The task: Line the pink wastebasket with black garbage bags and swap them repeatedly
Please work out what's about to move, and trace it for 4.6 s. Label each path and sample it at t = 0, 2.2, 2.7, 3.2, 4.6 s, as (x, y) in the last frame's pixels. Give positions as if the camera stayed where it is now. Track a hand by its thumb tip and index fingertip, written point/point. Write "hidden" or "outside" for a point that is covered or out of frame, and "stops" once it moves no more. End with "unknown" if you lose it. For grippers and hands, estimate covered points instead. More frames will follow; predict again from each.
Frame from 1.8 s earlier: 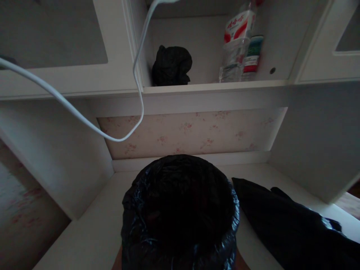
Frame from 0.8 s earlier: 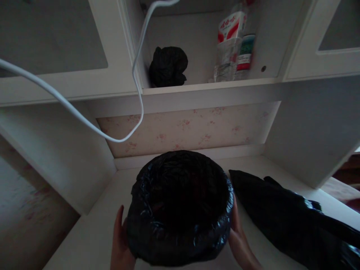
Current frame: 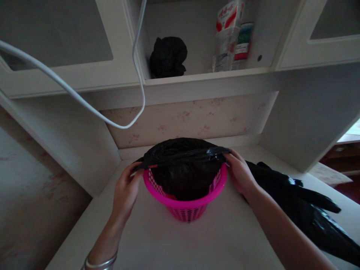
empty black garbage bag: (184, 165) hidden (112, 198) hidden (120, 210)
right hand: (221, 149)/(219, 148) (149, 192)/(152, 187) (150, 206)/(150, 232) unknown

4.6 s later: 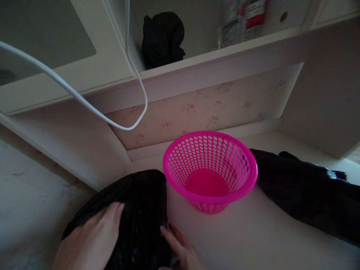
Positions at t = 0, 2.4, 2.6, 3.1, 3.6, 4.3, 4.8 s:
empty black garbage bag: (132, 218) (142, 218) stops
black garbage bag with trash: (304, 191) hidden hidden hidden (221, 143) (206, 185) (205, 187)
left hand: (130, 209)/(128, 200) (143, 210)/(155, 201) (149, 201)/(150, 194) (150, 187)/(151, 178) (177, 203)/(183, 198) (185, 180)/(183, 184) (170, 179)/(181, 174)

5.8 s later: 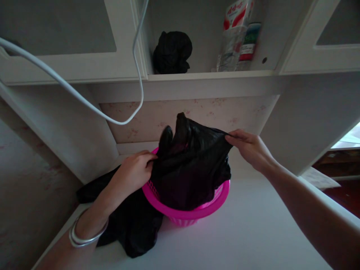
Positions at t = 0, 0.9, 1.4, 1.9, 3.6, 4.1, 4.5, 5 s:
black garbage bag with trash: (190, 165) (187, 176) (182, 174) (184, 177) (194, 188) (189, 196) (182, 200) (186, 194)
left hand: (151, 161)/(159, 161) (161, 166)/(167, 169) (154, 163)/(156, 168) (157, 181)/(165, 149) (170, 235)/(171, 202) (132, 215)/(153, 198) unknown
right hand: (224, 137)/(222, 141) (207, 167)/(209, 135) (210, 154)/(206, 159) (206, 155)/(210, 159) (243, 211)/(224, 210) unknown

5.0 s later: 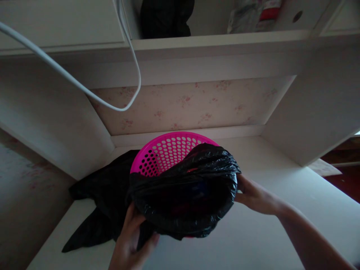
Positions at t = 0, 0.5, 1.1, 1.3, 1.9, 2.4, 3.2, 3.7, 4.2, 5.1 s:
black garbage bag with trash: (186, 194) (188, 194) (183, 186) (181, 180) (181, 179) (180, 180) (199, 187) (194, 185) (191, 177) (192, 179)
left hand: (146, 227)/(151, 211) (151, 233)/(173, 240) (163, 167)/(164, 150) (160, 159)/(155, 145) (145, 145)/(145, 146) (139, 148)/(132, 140) (155, 174)/(154, 172) (172, 139)/(169, 132) (167, 142)/(163, 134) (168, 141)/(166, 141)
right hand: (224, 193)/(217, 185) (234, 208)/(220, 206) (206, 165)/(201, 162) (206, 160)/(204, 138) (201, 141)/(197, 135) (217, 143)/(213, 142) (215, 116)/(221, 115) (205, 155)/(200, 105) (215, 128)/(212, 122) (203, 141)/(206, 140)

